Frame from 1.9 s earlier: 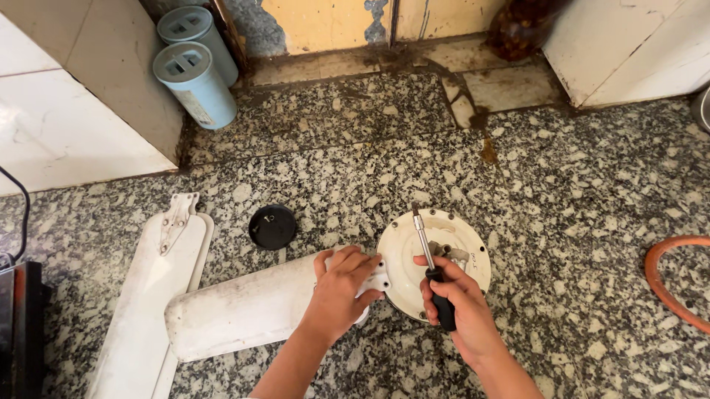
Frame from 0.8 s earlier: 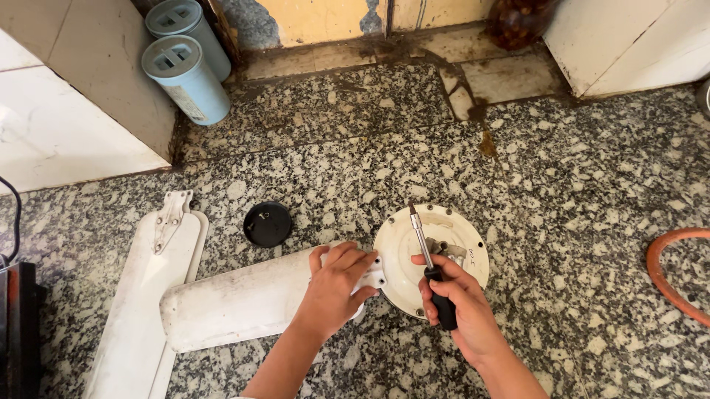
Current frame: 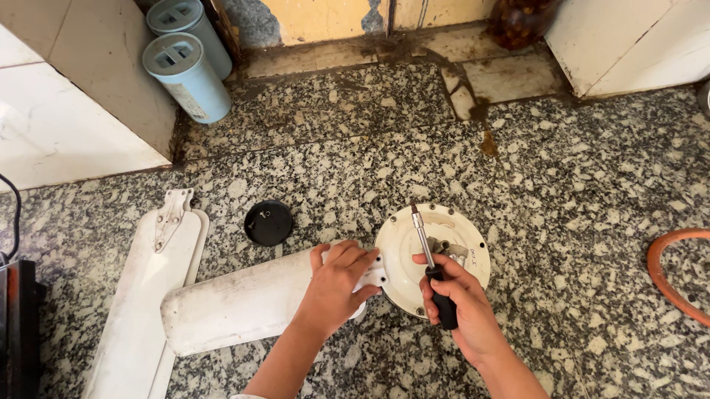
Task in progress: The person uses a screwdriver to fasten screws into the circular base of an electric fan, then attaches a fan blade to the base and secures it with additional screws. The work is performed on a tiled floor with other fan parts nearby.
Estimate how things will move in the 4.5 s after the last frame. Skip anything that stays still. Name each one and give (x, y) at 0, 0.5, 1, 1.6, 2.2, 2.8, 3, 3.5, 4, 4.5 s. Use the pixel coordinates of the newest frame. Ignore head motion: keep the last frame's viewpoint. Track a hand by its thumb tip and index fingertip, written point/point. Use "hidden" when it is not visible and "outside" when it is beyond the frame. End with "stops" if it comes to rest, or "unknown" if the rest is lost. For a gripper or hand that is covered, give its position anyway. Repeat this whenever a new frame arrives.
black-handled screwdriver: (434, 269) (430, 272) (419, 273) (420, 273) (432, 278) (435, 283) (436, 282) (437, 279) (448, 296) (427, 298)
small metal screw: (262, 213) (262, 213) hidden hidden hidden (382, 282) (383, 282) (381, 281) (374, 281) (374, 284)
left hand: (376, 293)/(376, 253) (368, 272)/(357, 234) (260, 223)/(254, 210) (266, 217)/(266, 204) (381, 292)/(385, 278) (381, 289)/(386, 280) (381, 291)/(387, 280) (379, 292)/(383, 272) (377, 290)/(377, 278) (379, 290)/(381, 280)
right hand: (436, 284)/(416, 261) (433, 286)/(414, 263) (423, 288)/(404, 266) (425, 285)/(404, 265) (435, 293)/(415, 269) (438, 297)/(417, 274) (439, 295)/(418, 271) (444, 294)/(419, 273) (457, 317)/(454, 291) (448, 318)/(429, 288)

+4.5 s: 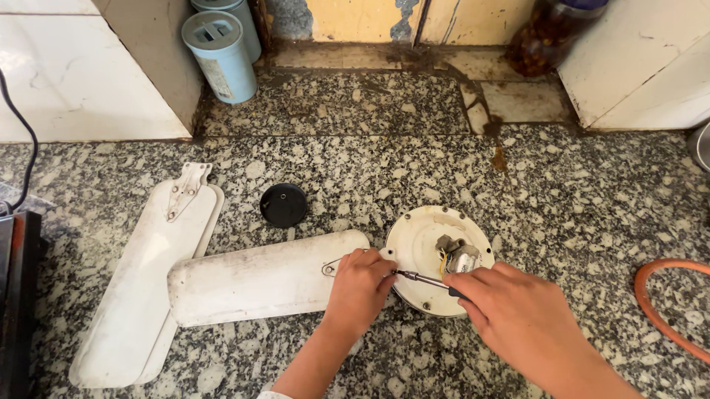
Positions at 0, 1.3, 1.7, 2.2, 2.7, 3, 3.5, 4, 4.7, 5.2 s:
black-handled screwdriver: (446, 287) (435, 280) (428, 277) (427, 276) (419, 272) (419, 267) (414, 257) (412, 249) (413, 263) (411, 262)
left hand: (392, 280)/(395, 271) (389, 280)/(393, 268) (390, 280)/(393, 269) (390, 281)/(392, 269) (408, 285)/(406, 261) (408, 271)/(411, 258) (403, 275)/(410, 253) (409, 276)/(407, 259) (412, 272)/(411, 245) (412, 277)/(412, 257)
right hand: (465, 307)/(448, 278) (471, 302)/(436, 274) (466, 300)/(433, 274) (461, 296)/(433, 274) (447, 288)/(430, 274) (420, 289)/(413, 252) (406, 273)/(435, 255) (409, 268)/(436, 251) (404, 274)/(389, 247) (413, 272)/(409, 253)

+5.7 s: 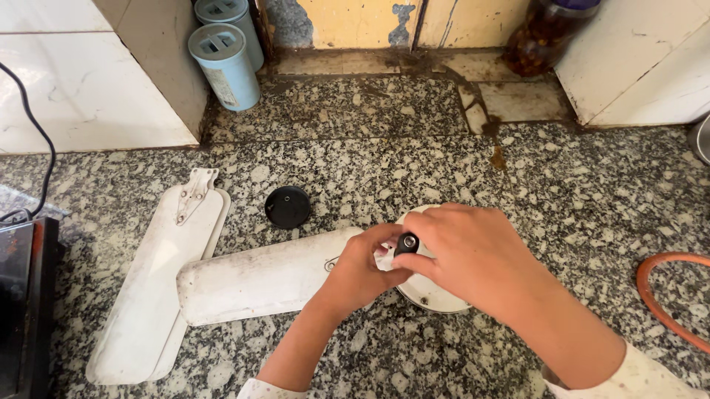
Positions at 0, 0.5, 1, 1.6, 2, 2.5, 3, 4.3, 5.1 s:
black-handled screwdriver: (407, 244) (413, 246) (414, 245) (413, 247) (407, 250) (400, 263) (409, 249) (406, 261) (407, 262)
left hand: (409, 270)/(407, 235) (411, 274)/(409, 246) (408, 272)/(406, 246) (407, 270)/(406, 246) (409, 281)/(404, 240) (413, 286)/(405, 258) (406, 263)/(410, 243) (378, 274)/(374, 248) (376, 281)/(369, 263)
right hand: (403, 267)/(411, 231) (400, 259)/(416, 236) (402, 260)/(420, 238) (397, 263)/(415, 238) (413, 263)/(407, 238) (396, 258)/(418, 240) (418, 264)/(419, 241) (430, 268)/(419, 260) (433, 268)/(422, 260)

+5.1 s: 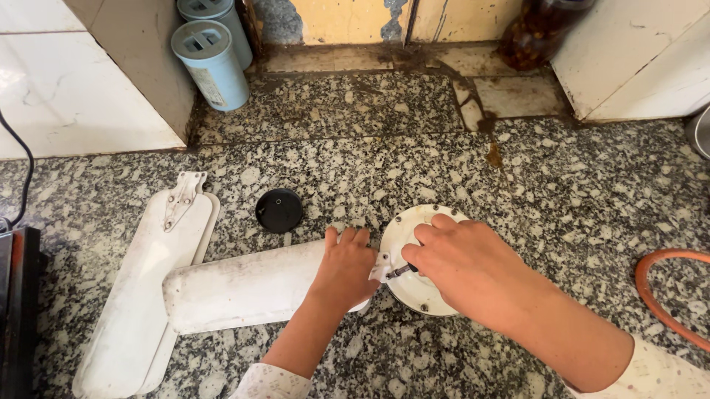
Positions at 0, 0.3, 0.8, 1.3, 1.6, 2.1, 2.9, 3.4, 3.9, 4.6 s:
black-handled screwdriver: (406, 268) (406, 269) (404, 271) (404, 272) (403, 272) (404, 272) (405, 272) (404, 271) (432, 249) (404, 252)
white fan blade with bracket: (266, 285) (265, 290) (266, 293) (265, 300) (263, 301) (263, 308) (263, 313) (262, 314) (263, 320) (279, 323)
left hand: (374, 285)/(367, 266) (373, 284)/(365, 272) (378, 286)/(369, 261) (388, 296)/(387, 238) (387, 295)/(384, 240) (387, 296)/(382, 243) (386, 294)/(372, 264) (385, 293)/(374, 263) (387, 296)/(375, 262) (261, 208)/(263, 200)
right hand: (433, 275)/(422, 267) (437, 274)/(420, 264) (445, 277)/(414, 261) (445, 282)/(411, 260) (446, 285)/(411, 261) (447, 288)/(415, 263) (445, 282)/(419, 261) (445, 275)/(422, 261) (442, 260)/(444, 240) (409, 269)/(393, 240)

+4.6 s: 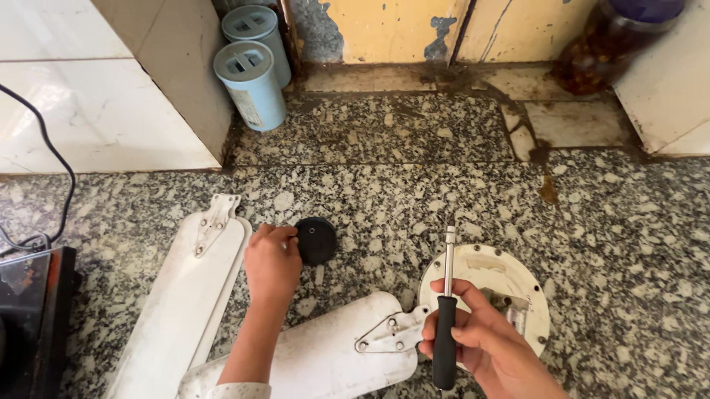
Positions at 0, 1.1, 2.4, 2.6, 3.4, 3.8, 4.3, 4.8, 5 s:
black-handled screwdriver: (447, 304) (432, 290) (440, 288) (440, 293) (462, 314) (462, 328) (469, 324) (482, 337) (484, 332)
small metal screw: (285, 245) (401, 282) hidden hidden (435, 330) (436, 345) (440, 332) (453, 337) (459, 337)
left hand: (292, 239)/(294, 230) (395, 282)/(398, 283) (293, 249)/(295, 237) (296, 249)/(300, 239) (415, 305)/(420, 301) (417, 323)/(424, 306) (422, 313)/(426, 305) (432, 313)/(435, 305) (441, 322)/(442, 308)
right hand: (453, 325)/(434, 286) (408, 299)/(406, 288) (414, 289)/(412, 289) (413, 293)/(410, 293) (433, 313)/(431, 314) (433, 330)/(431, 327) (438, 319)/(434, 318) (445, 326)/(442, 314) (450, 321)/(447, 314)

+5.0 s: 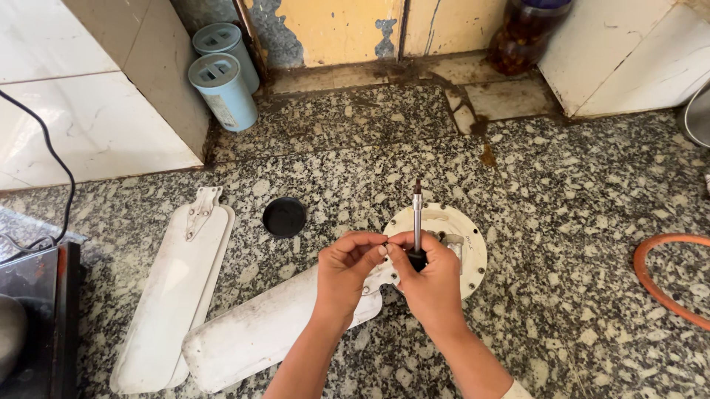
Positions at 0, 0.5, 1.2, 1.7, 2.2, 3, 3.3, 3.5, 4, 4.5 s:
black-handled screwdriver: (417, 253) (434, 253) (441, 249) (442, 251) (442, 253) (428, 250) (403, 246) (396, 249) (389, 247) (385, 246)
white fan blade with bracket: (281, 325) (281, 325) (281, 325) (280, 312) (280, 304) (275, 317) (272, 322) (270, 321) (267, 318) (268, 315)
small metal screw: (386, 244) (379, 255) (383, 259) (384, 257) (383, 257) (382, 257) stops
left hand: (384, 249)/(385, 240) (377, 257)/(379, 254) (380, 260)/(382, 256) (382, 257)/(383, 254) (379, 254)/(382, 251) (381, 267)/(381, 254) stops
right hand: (390, 248)/(389, 244) (409, 247)/(405, 247) (417, 244)/(413, 245) (417, 245)/(414, 248) (418, 252)/(415, 249) (442, 264)/(425, 243) (446, 262)/(411, 244) (437, 258)/(406, 252) (421, 257)/(402, 253) (412, 257)/(396, 254)

